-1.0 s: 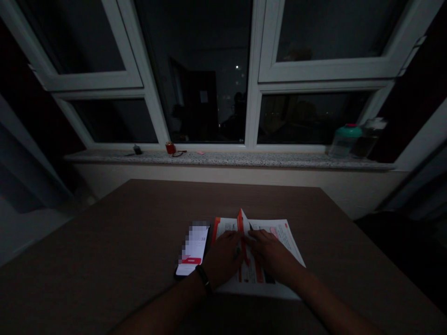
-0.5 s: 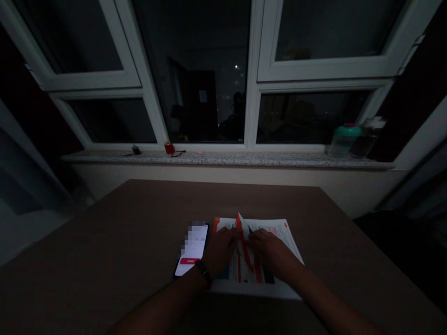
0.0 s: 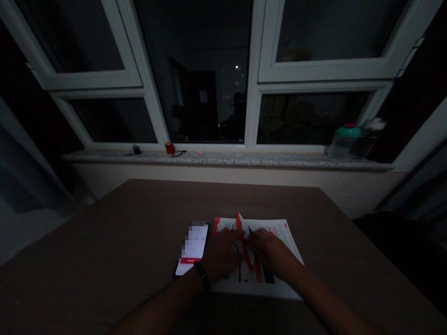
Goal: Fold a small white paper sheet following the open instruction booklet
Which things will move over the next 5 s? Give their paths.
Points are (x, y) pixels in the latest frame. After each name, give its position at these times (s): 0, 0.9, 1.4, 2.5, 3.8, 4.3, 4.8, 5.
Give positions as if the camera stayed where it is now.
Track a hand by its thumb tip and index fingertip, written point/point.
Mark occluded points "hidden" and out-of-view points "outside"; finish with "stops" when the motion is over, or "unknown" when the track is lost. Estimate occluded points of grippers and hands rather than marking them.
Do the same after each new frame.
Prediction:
left hand: (242, 256)/(244, 235) (245, 261)/(248, 244) (244, 259)/(248, 245) (255, 275)/(251, 245) (243, 253)/(248, 244) (243, 256)/(248, 245) (250, 269)/(249, 244) (251, 270)/(250, 244)
right hand: (252, 248)/(245, 248) (255, 258)/(244, 244) (257, 259)/(242, 241) (254, 269)/(241, 240) (253, 254)/(240, 241) stops

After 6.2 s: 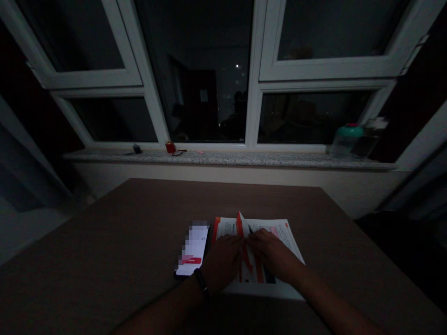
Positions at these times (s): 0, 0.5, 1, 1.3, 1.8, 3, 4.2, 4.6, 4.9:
left hand: (241, 252)/(248, 243) (241, 265)/(248, 247) (237, 254)/(247, 246) (236, 254)/(244, 240) (238, 255)/(245, 247) (241, 251)/(245, 252) (241, 245)/(239, 245) (241, 250)/(239, 251) (241, 246)/(237, 248)
right hand: (254, 250)/(242, 245) (258, 249)/(244, 243) (255, 253)/(246, 244) (256, 259)/(245, 243) (259, 249)/(247, 246) (252, 248)/(250, 251) (252, 245)/(255, 247) (253, 250)/(254, 252) (251, 245)/(255, 250)

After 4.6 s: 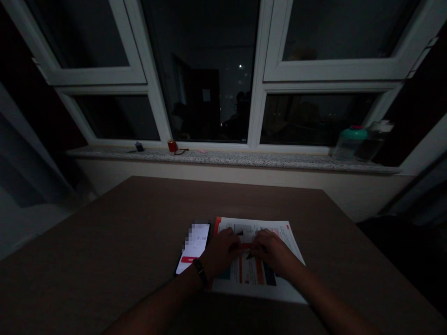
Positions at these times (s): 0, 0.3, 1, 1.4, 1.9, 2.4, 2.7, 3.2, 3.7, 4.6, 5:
left hand: (241, 250)/(239, 251) (242, 247)/(237, 248) (234, 247)/(237, 245) (233, 246)/(240, 244) (246, 257)/(247, 250) (240, 259)/(250, 246) (238, 256)/(246, 247) (238, 252)/(245, 246) (241, 245)/(242, 249) (242, 243)/(240, 244) (238, 242)/(242, 241)
right hand: (253, 251)/(254, 253) (251, 246)/(255, 251) (257, 247)/(259, 246) (260, 247)/(259, 247) (254, 240)/(252, 240) (251, 244)/(240, 238) (251, 244)/(247, 241) (250, 251)/(245, 245) (250, 244)/(250, 247) (249, 241)/(253, 245) (250, 243)/(252, 244)

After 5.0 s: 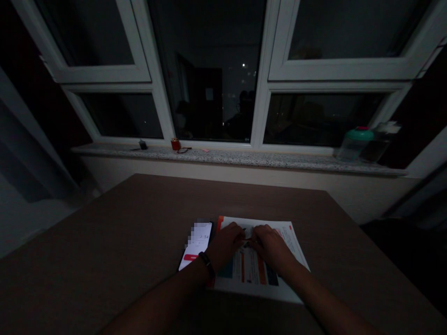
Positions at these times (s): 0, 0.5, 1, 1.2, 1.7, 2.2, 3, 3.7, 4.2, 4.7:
small folded white and orange paper: (248, 237) (249, 238) (247, 238) (247, 244) (247, 244) (248, 243) (252, 247) (251, 239) (251, 241) (249, 249)
left hand: (241, 241)/(244, 241) (238, 241)/(248, 245) (238, 248)/(246, 241) (241, 250)/(246, 243) (240, 250)/(248, 237) (241, 255)/(247, 239) (243, 253)/(252, 238) (242, 250)/(250, 233) (243, 247)/(249, 247) (242, 257)/(244, 254)
right hand: (252, 243)/(254, 243) (260, 245)/(246, 238) (254, 250)/(250, 246) (253, 250)/(248, 252) (253, 251)/(244, 241) (256, 255)/(245, 240) (254, 246)/(253, 243) (250, 245)/(250, 239) (259, 242)/(254, 240) (256, 258)/(255, 257)

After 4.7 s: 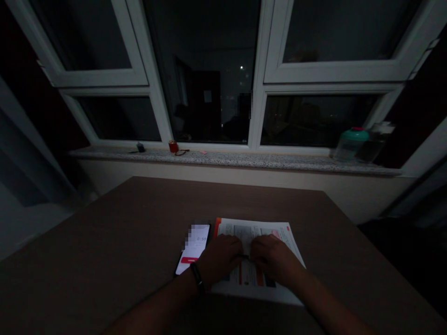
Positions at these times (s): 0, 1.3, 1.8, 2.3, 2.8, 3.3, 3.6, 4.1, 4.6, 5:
left hand: (240, 258)/(242, 256) (242, 248)/(239, 247) (234, 247)/(241, 246) (237, 246)/(246, 251) (238, 248)/(245, 249) (242, 260)/(246, 245) (238, 252)/(247, 246) (240, 256)/(248, 254) (244, 249)/(247, 250) (244, 249)/(245, 247)
right hand: (254, 259)/(253, 258) (253, 248)/(256, 251) (260, 249)/(256, 250) (262, 250)/(248, 247) (258, 252)/(248, 245) (254, 259)/(246, 257) (253, 262)/(249, 254) (251, 261)/(248, 256) (251, 248)/(256, 253) (252, 247)/(255, 250)

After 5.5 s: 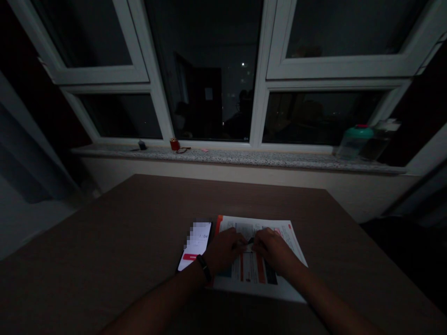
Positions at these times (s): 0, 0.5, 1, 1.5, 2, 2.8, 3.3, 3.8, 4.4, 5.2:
right hand: (256, 245)/(257, 248) (259, 246)/(259, 248) (261, 249)/(250, 248) (252, 245)/(245, 240) (251, 250)/(249, 251) (256, 246)/(249, 245) (252, 249)/(250, 246) (252, 246)/(253, 250) (254, 253)/(253, 254) (256, 239)/(252, 243)

